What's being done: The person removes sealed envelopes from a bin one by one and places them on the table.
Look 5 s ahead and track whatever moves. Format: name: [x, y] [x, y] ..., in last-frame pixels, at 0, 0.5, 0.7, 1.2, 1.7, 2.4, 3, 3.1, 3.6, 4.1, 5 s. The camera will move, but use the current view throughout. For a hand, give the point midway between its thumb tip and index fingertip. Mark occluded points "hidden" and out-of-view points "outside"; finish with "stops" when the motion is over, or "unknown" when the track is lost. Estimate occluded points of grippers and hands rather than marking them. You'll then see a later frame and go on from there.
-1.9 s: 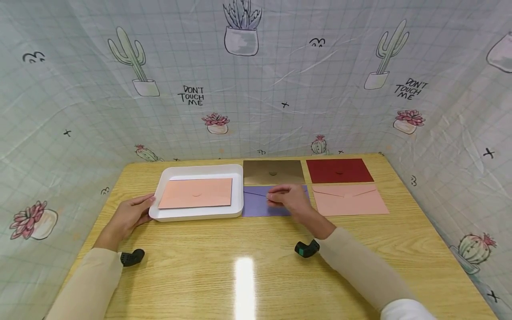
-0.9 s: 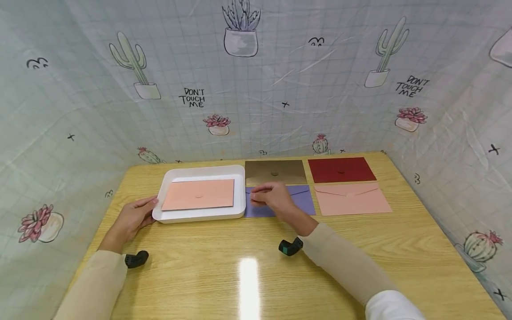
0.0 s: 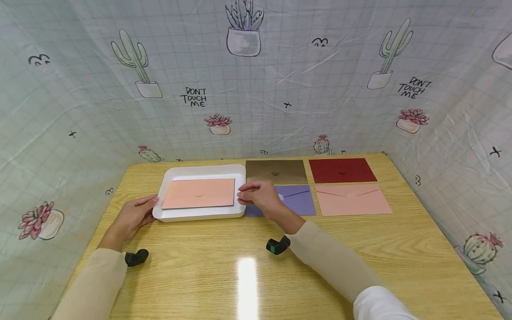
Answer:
right hand: [236, 193] [231, 193] [230, 192] [227, 190] stops

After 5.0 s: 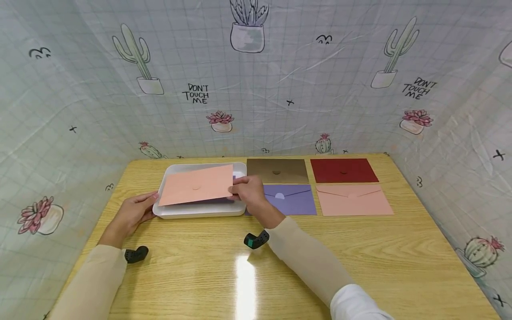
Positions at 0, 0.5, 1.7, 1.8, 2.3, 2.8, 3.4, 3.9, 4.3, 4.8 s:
pink envelope: [197, 185] [197, 185] [201, 185] [202, 184] [206, 184] [207, 184] [211, 184] [216, 184] [219, 183] [225, 181]
right hand: [227, 186] [228, 188] [234, 187] [235, 186] [240, 185] [242, 185] [244, 186] [250, 186] [253, 185] [260, 184]

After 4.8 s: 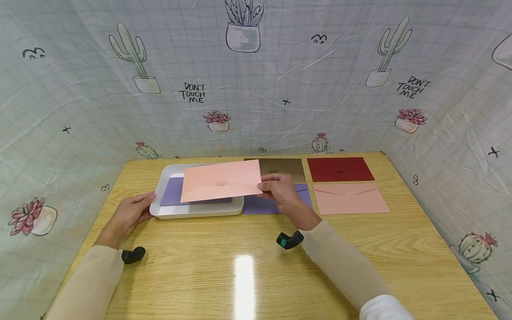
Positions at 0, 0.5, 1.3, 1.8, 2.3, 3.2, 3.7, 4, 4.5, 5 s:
pink envelope: [222, 180] [229, 180] [238, 179] [246, 179] [251, 178] [263, 180] [268, 180] [271, 180] [276, 179] [285, 179]
right hand: [256, 183] [264, 182] [274, 180] [281, 180] [286, 180] [298, 182] [304, 182] [307, 181] [313, 181] [321, 182]

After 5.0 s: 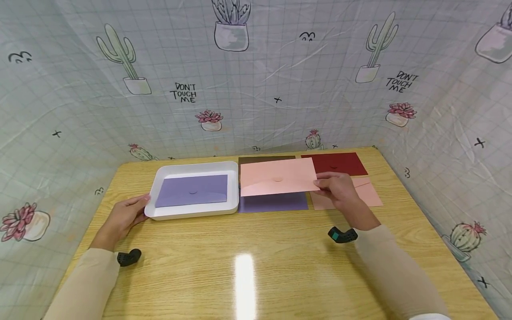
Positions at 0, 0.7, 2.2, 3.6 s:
pink envelope: [278, 177] [292, 178] [318, 178] [340, 185]
right hand: [314, 178] [328, 180] [355, 181] [378, 190]

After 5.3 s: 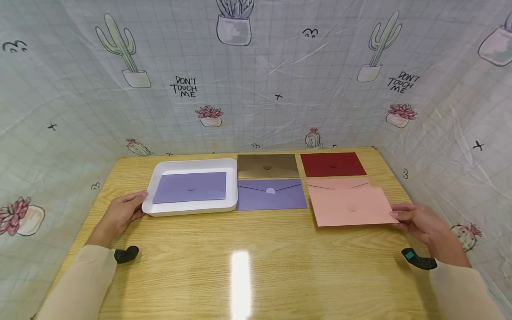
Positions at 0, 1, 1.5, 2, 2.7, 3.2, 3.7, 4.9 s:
pink envelope: [352, 206] [355, 220] [357, 226] [356, 227] stops

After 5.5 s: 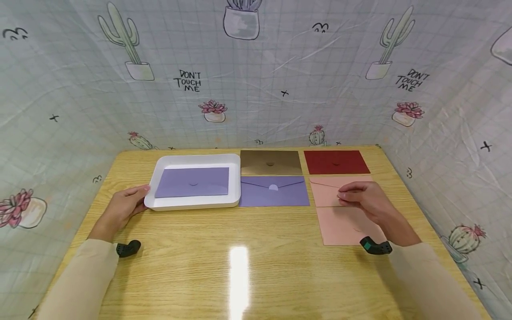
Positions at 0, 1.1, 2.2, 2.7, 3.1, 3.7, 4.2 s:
right hand: [338, 193] [318, 188] [285, 180] [263, 180] [248, 180] [236, 178] [224, 175]

